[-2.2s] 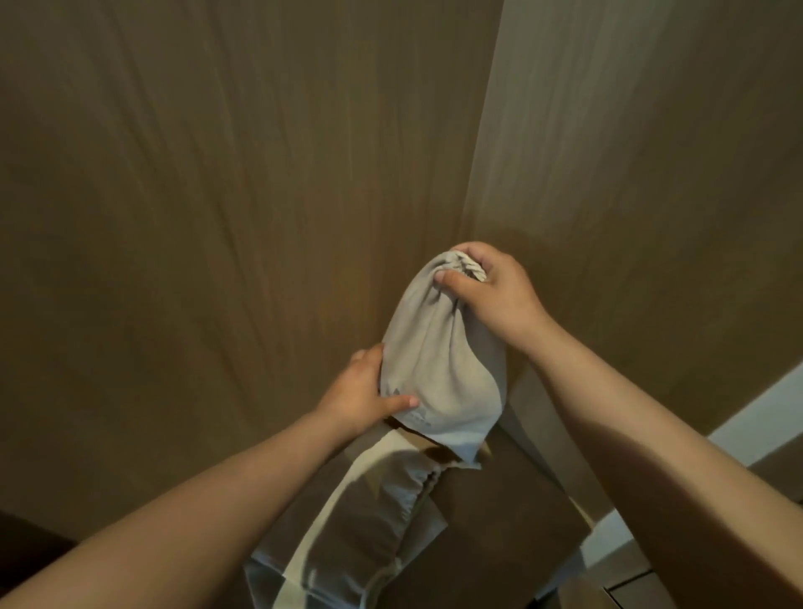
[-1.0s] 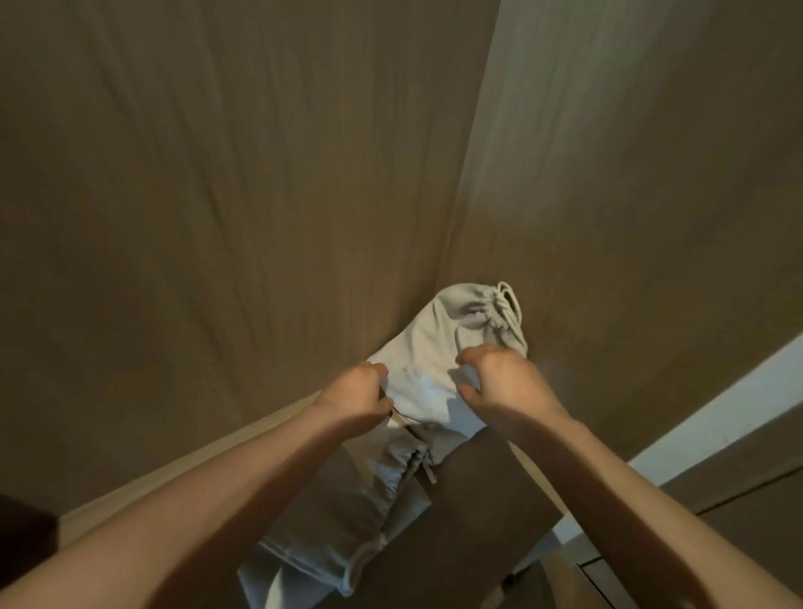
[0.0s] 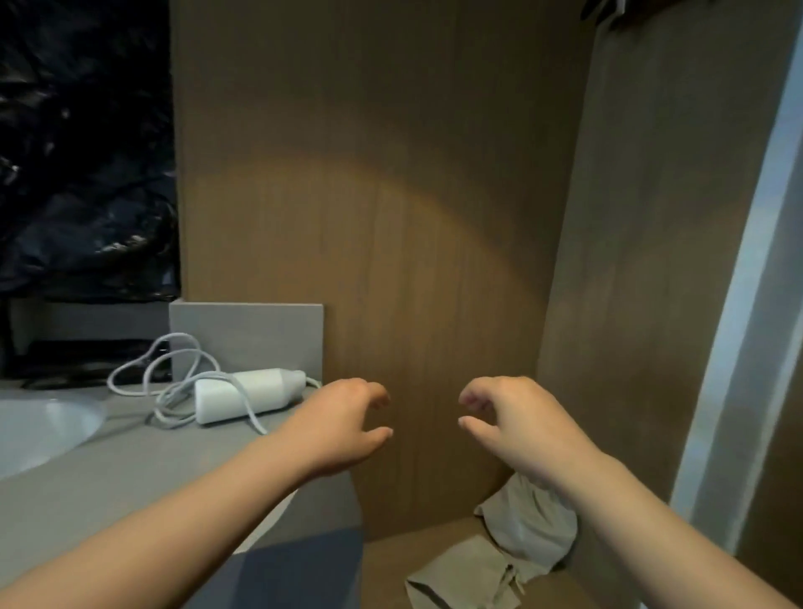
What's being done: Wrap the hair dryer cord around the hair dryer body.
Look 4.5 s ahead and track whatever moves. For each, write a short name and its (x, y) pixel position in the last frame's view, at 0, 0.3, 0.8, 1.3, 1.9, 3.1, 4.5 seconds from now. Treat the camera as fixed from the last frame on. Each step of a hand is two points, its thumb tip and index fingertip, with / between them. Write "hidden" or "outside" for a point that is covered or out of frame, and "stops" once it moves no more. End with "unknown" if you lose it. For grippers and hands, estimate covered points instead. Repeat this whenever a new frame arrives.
white folding hair dryer with cord: (247, 394) (247, 394) (247, 394) (245, 384) (251, 385) (244, 334) (228, 320)
left hand: (397, 420)/(394, 390) (247, 404)/(251, 377) (249, 371)/(248, 354) (246, 392)/(231, 383) (257, 400)/(244, 378) (248, 350)/(247, 340) (228, 322)/(237, 334)
right hand: (453, 411)/(451, 393) (307, 389)/(312, 377) (289, 381)/(299, 373) (295, 400)/(309, 392) (306, 395)/(307, 384) (275, 344)/(285, 322) (261, 353)/(255, 343)

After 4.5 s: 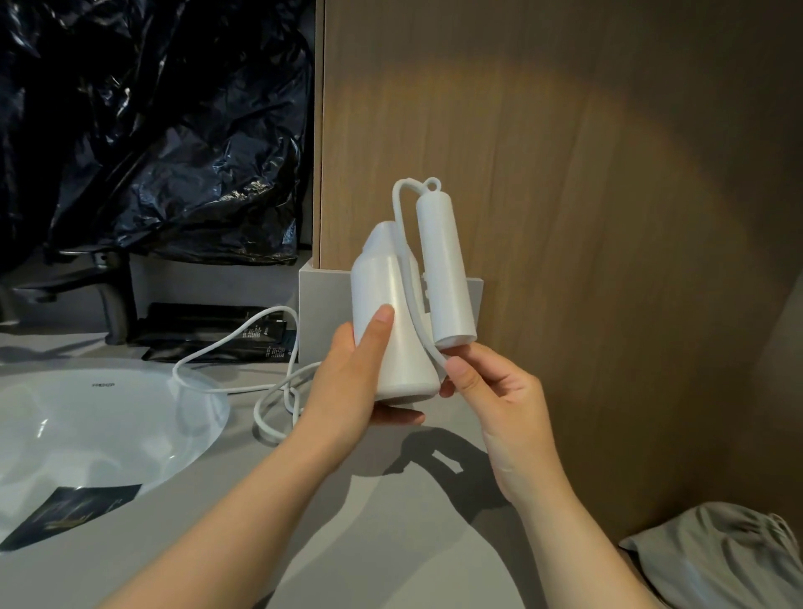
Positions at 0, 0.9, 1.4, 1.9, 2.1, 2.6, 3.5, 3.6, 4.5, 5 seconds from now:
white folding hair dryer with cord: (408, 308) (428, 321) (438, 317) (453, 309) (456, 307) (452, 306) (445, 309) (447, 310) (461, 299) (454, 308)
left hand: (402, 308)/(393, 321) (398, 319)/(428, 337) (405, 324)/(419, 334) (387, 288)/(428, 319) (430, 336)/(399, 312) (385, 286)/(406, 327) (400, 308)/(410, 327) (401, 307)/(408, 327) (424, 337)/(405, 326) (429, 339)/(383, 306)
right hand: (450, 362)/(437, 343) (450, 367)/(448, 334) (449, 367)/(441, 330) (460, 360)/(451, 332) (460, 362)/(460, 326) (472, 361)/(465, 331) (464, 358)/(456, 325) (470, 359)/(460, 329) (473, 352)/(471, 332) (474, 364)/(464, 347)

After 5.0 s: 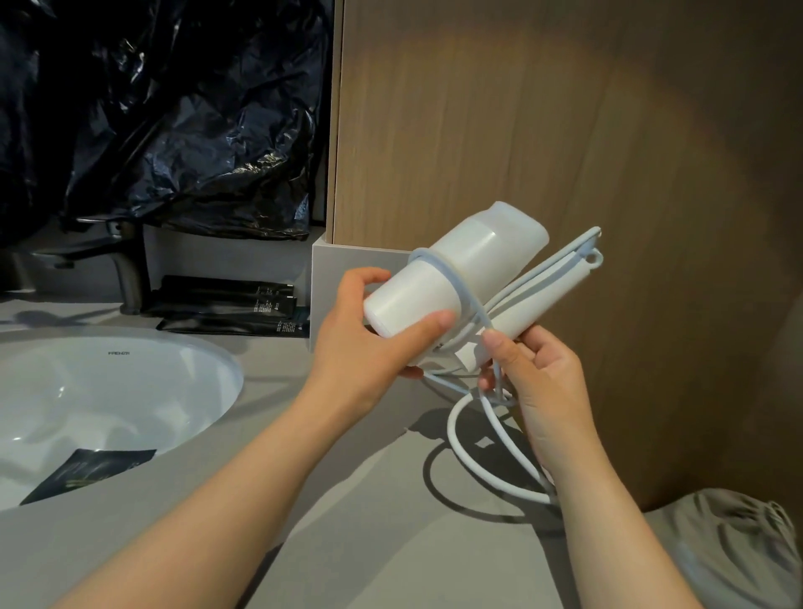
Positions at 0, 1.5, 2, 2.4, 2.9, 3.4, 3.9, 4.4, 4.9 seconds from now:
white folding hair dryer with cord: (470, 283) (428, 325) (418, 334) (439, 335) (445, 354) (434, 345) (424, 321) (421, 318) (428, 327)
left hand: (445, 311)/(399, 279) (430, 324)/(392, 325) (421, 336)/(385, 330) (441, 344)/(397, 328) (449, 367)/(400, 341) (449, 353)/(397, 342) (428, 324)/(386, 324) (422, 317)/(382, 321) (431, 325)/(395, 327)
right hand: (489, 337)/(478, 323) (495, 344)/(479, 319) (515, 378)/(504, 383) (651, 329)/(630, 322) (611, 301)/(571, 322) (697, 344)/(659, 333) (530, 364)/(540, 306) (513, 369)/(482, 364) (504, 327)/(492, 378)

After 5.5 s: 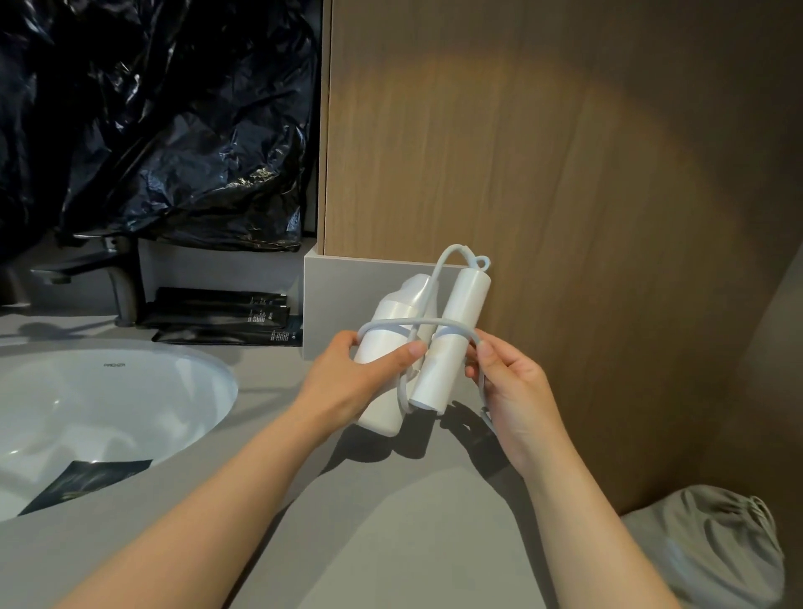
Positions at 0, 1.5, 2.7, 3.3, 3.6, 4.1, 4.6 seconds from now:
white folding hair dryer with cord: (418, 345) (448, 342) (428, 342) (432, 343) (439, 335) (434, 334) (426, 331)
left hand: (419, 347)/(380, 338) (439, 348)/(437, 372) (384, 315)/(383, 352) (439, 397)/(414, 315) (432, 368)/(432, 326) (433, 347)/(421, 321) (401, 322)/(418, 335)
right hand: (475, 342)/(459, 331) (485, 341)/(466, 338) (471, 361)/(465, 330) (477, 352)/(472, 322) (483, 347)/(457, 340) (471, 356)/(455, 333) (460, 361)/(469, 329)

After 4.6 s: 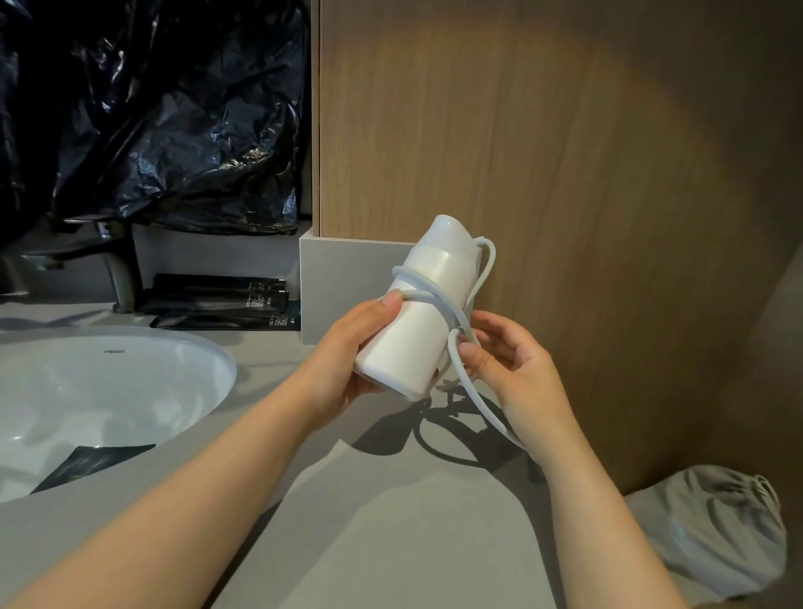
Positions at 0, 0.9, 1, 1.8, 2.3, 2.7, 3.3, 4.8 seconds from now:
white folding hair dryer with cord: (424, 310) (438, 310) (434, 306) (388, 313) (404, 310) (393, 316) (397, 318) (396, 325)
left hand: (398, 301)/(416, 314) (427, 330)/(422, 317) (418, 323)/(421, 322) (409, 318)/(375, 293) (421, 313)/(388, 287) (417, 330)/(378, 290) (429, 340)/(383, 289) (417, 320)/(386, 307)
right hand: (459, 340)/(469, 308) (458, 353)/(473, 306) (464, 349)/(480, 303) (465, 403)/(461, 395) (484, 368)/(478, 376) (534, 350)/(554, 354) (507, 365)/(521, 321) (479, 361)/(523, 331)

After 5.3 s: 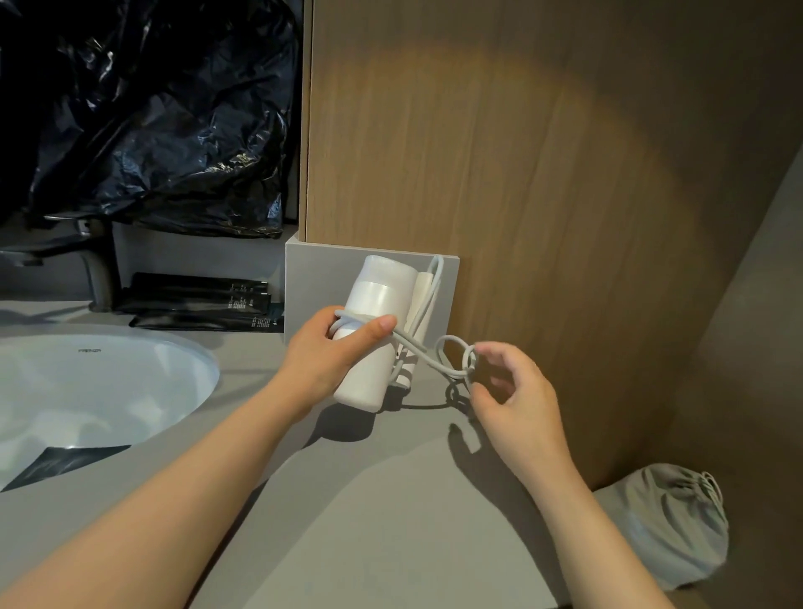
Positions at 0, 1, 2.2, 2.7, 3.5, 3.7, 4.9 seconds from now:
white folding hair dryer with cord: (378, 330) (405, 333) (412, 343) (408, 351) (398, 370) (400, 370) (414, 372)
left hand: (393, 319)/(369, 322) (411, 333)/(361, 303) (433, 375)/(405, 336) (404, 354)/(403, 352) (405, 324)/(408, 339) (421, 349)/(399, 340) (407, 346)/(411, 317)
right hand: (469, 383)/(465, 350) (442, 355)/(450, 331) (456, 355)/(443, 338) (428, 372)/(449, 326) (422, 390)/(434, 331) (428, 385)/(435, 333) (517, 427)/(511, 423)

